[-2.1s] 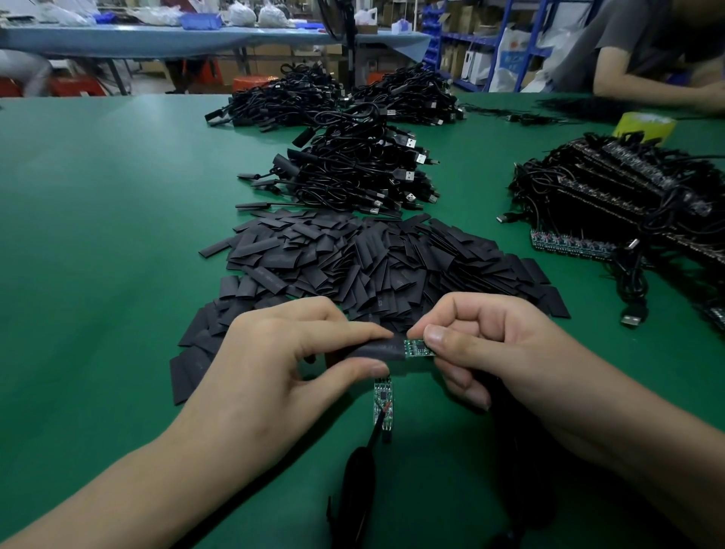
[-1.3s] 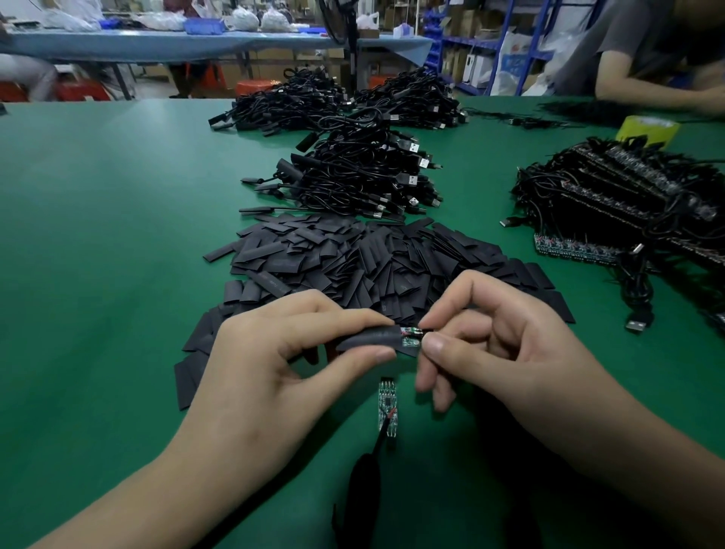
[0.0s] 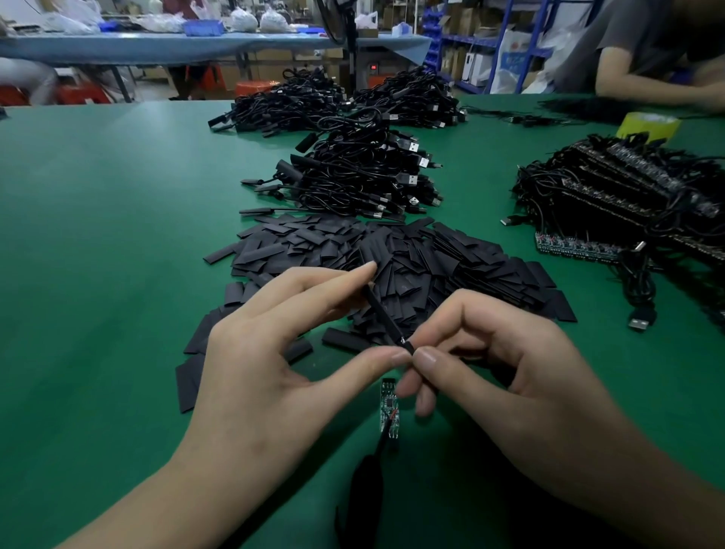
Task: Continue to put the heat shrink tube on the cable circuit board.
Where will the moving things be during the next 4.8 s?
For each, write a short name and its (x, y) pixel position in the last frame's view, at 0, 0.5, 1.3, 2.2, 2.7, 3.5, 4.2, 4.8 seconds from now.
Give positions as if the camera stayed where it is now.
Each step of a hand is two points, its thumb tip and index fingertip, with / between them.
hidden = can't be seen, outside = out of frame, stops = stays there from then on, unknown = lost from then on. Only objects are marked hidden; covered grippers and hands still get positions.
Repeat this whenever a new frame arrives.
black USB cable with circuit board: (498, 379) (497, 380) (502, 179) (351, 210) (351, 211) (340, 124) hidden hidden
black heat shrink tube: (384, 316) (386, 321) (389, 138) hidden hidden hidden hidden hidden
black USB cable with circuit board: (366, 489) (366, 489) (366, 489) (364, 492) (366, 477) (359, 457) (459, 391) (463, 396)
left hand: (403, 351)/(376, 259) (397, 359)/(390, 279) (427, 388)/(396, 367) (412, 404)/(392, 395) (410, 401)/(390, 388) (392, 365)/(377, 352) (333, 349)/(311, 323) (360, 320)/(362, 325)
right hand: (414, 350)/(416, 358) (410, 362)/(413, 370) (443, 131)/(435, 107) (312, 205)/(306, 184) (310, 201)/(315, 194) (318, 111)/(318, 101) (401, 319)/(403, 358) (394, 329)/(394, 353)

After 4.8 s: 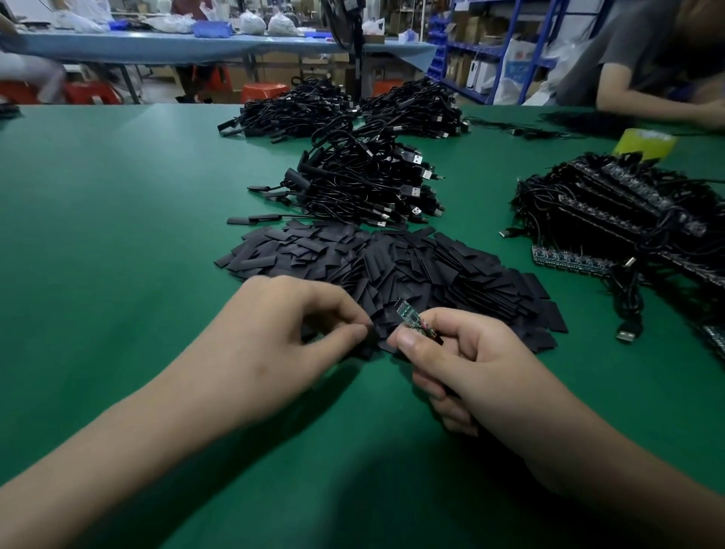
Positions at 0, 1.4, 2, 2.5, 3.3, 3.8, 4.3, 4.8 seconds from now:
black USB cable with circuit board: (459, 398) (470, 394) (470, 403) (468, 401) (460, 415) (463, 424) (454, 434) (461, 383)
black heat shrink tube: (357, 340) (366, 333) (371, 346) (378, 345) (377, 333) (382, 321) (379, 322) (368, 277)
left hand: (365, 326)/(367, 330) (373, 345)/(374, 320) (379, 354)/(384, 333) (387, 355)/(390, 333) (380, 339)/(382, 311) (403, 361)/(384, 281) (391, 346)/(372, 284) (380, 329)/(347, 246)
right hand: (396, 334)/(395, 357) (418, 334)/(418, 388) (415, 344)/(418, 394) (412, 342)/(411, 348) (410, 350)/(406, 362) (401, 354)/(400, 358) (400, 375)/(391, 365) (411, 338)/(416, 328)

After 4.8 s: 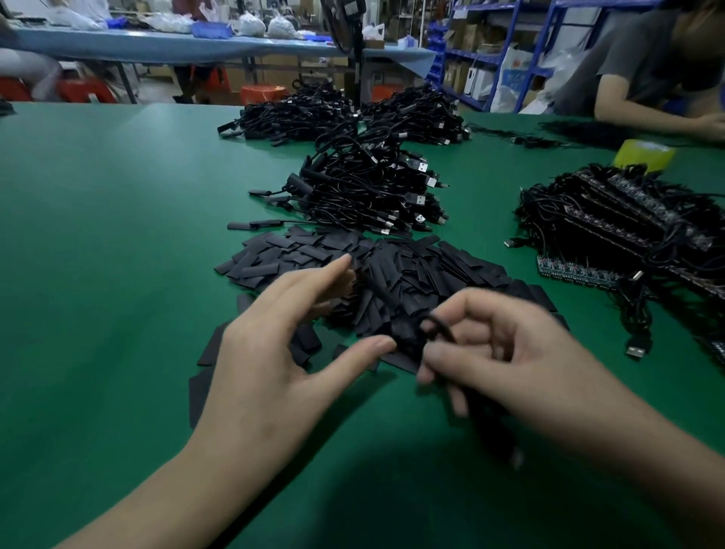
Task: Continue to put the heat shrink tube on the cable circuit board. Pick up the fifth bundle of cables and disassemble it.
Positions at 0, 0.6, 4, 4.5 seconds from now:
black USB cable with circuit board: (476, 402) (360, 147) hidden hidden
bundle of cables on a circuit board strip: hidden hidden outside (464, 537)
left hand: (393, 345)/(358, 258) (393, 349)/(399, 363) (352, 459)/(401, 438) (399, 400)/(398, 408)
right hand: (422, 353)/(427, 343) (325, 105)/(337, 116) (595, 384)/(471, 384) (476, 410)/(485, 402)

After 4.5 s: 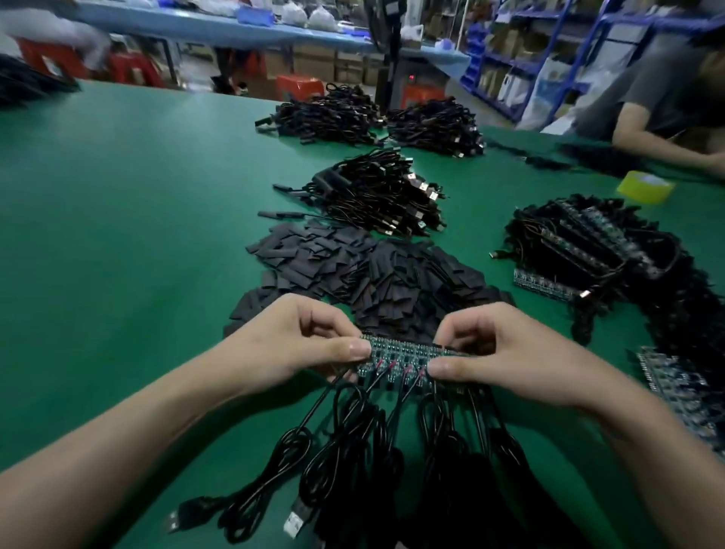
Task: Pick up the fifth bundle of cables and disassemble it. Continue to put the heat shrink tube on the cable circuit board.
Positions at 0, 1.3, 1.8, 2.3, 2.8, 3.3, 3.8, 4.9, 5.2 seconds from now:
bundle of cables on a circuit board strip: (397, 436) (376, 403) (384, 405) stops
black USB cable with circuit board: hidden (292, 421) (389, 385) (484, 349) (414, 350) (428, 383) (430, 385) (435, 363) (438, 361)
black heat shrink tube: hidden hidden (289, 308) (340, 315) (352, 339) (349, 330) (354, 342) (349, 335) (350, 334)
left hand: (369, 351)/(369, 358) (360, 325)/(350, 326) (308, 309)/(301, 292) (339, 315)/(345, 303) (369, 357)/(366, 328) (357, 340)/(354, 323) (356, 350)/(358, 330) (357, 339)/(363, 321) (362, 339)/(368, 324)
right hand: (419, 363)/(431, 363) (337, 358)/(340, 354) unknown

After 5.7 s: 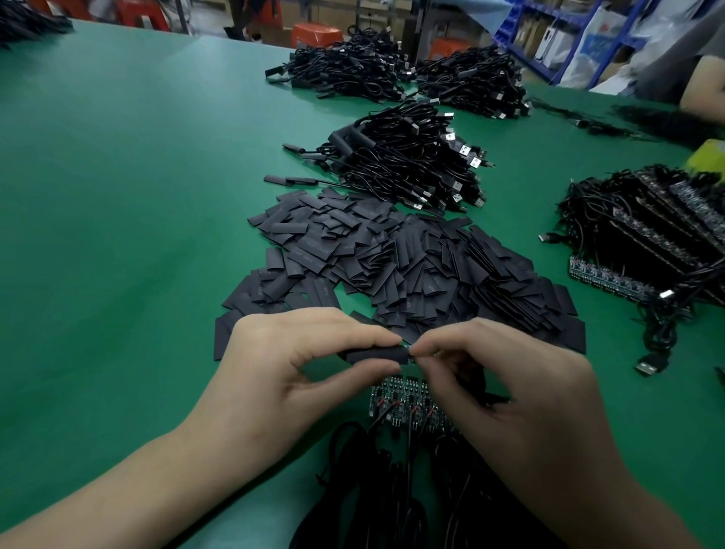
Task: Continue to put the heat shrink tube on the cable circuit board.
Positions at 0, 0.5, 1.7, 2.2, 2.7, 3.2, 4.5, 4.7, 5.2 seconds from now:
black USB cable with circuit board: (489, 391) (489, 391) (491, 395) (490, 396) (488, 394) (490, 391) (487, 398) (485, 399) (454, 369)
black heat shrink tube: (376, 355) (370, 347) (368, 344) (370, 347) (368, 345) (369, 345) (383, 320) (387, 327) (360, 297)
left hand: (396, 360)/(398, 336) (396, 363)/(403, 339) (402, 366)/(401, 333) (400, 365)/(405, 339) (395, 359)/(400, 332) (393, 362)/(400, 331) (406, 359)/(387, 273) (407, 362)/(389, 279) (380, 343)/(356, 261)
right hand: (426, 357)/(417, 354) (421, 355)/(420, 354) (420, 358)/(423, 363) (417, 359)/(419, 360) (415, 359)/(418, 355) (419, 359)/(418, 354) (425, 355)/(408, 339) (419, 358)/(404, 344) (405, 380)/(403, 354)

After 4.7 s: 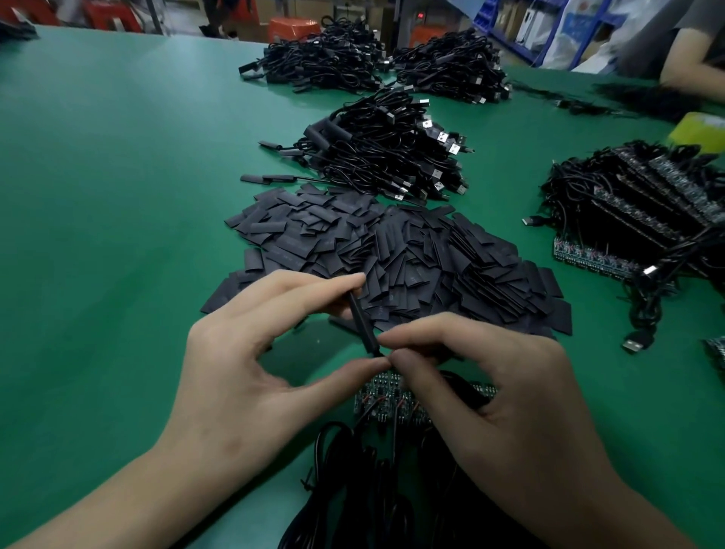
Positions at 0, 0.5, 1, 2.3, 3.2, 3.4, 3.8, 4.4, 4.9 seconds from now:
bundle of cables on a circuit board strip: (403, 458) (403, 458) (403, 458) (398, 441) (426, 445) (410, 459) stops
black USB cable with circuit board: (464, 389) (434, 361) (493, 217) hidden hidden hidden hidden hidden hidden
black heat shrink tube: (362, 323) (333, 294) (365, 185) hidden hidden hidden hidden hidden hidden
black USB cable with circuit board: hidden hidden hidden hidden (310, 462) (302, 459) (334, 387) (459, 359) (483, 409)
black heat shrink tube: hidden hidden hidden hidden hidden hidden hidden (370, 339) (357, 332)
left hand: (383, 357)/(362, 273) (354, 340)/(326, 257) (350, 311)/(331, 256) (369, 373)/(379, 341) (355, 342)/(355, 311) (365, 342)/(352, 302) (348, 345)/(361, 325) (368, 343)/(373, 331) (365, 352)/(366, 321)
right hand: (396, 352)/(382, 339) (384, 376)/(383, 349) (441, 204)/(426, 194) (370, 370)/(383, 385) (374, 374)/(380, 376) (338, 371)/(341, 344) (347, 343)/(331, 335) (386, 338)/(387, 356) (432, 309)/(418, 352)

